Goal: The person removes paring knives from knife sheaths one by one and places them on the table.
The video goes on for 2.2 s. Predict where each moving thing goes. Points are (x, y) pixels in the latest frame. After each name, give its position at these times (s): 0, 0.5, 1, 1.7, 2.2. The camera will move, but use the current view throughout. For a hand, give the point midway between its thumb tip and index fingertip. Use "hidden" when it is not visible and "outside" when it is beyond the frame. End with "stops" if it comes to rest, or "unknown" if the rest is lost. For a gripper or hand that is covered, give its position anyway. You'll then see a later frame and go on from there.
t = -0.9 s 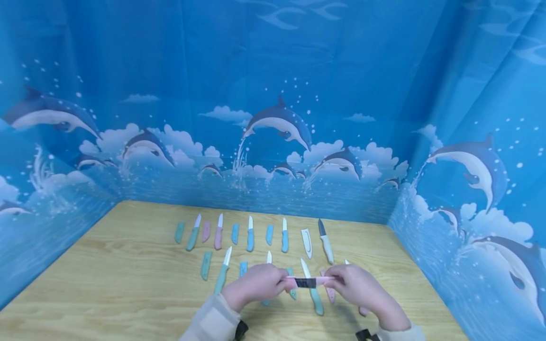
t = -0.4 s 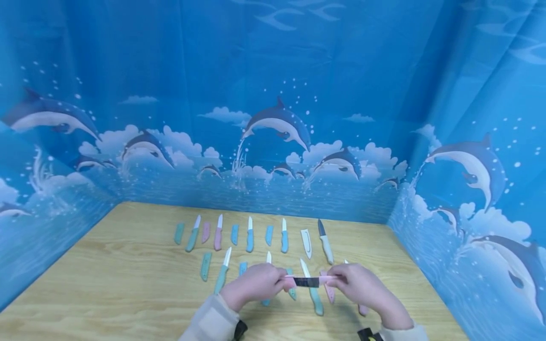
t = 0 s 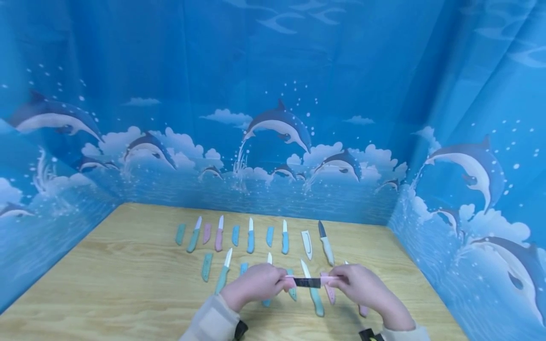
pink-handled paring knife with dark blade: (319, 282) (320, 282) (322, 283) (326, 282) (331, 280)
right hand: (327, 284) (329, 285) (331, 285) (334, 284) (340, 283)

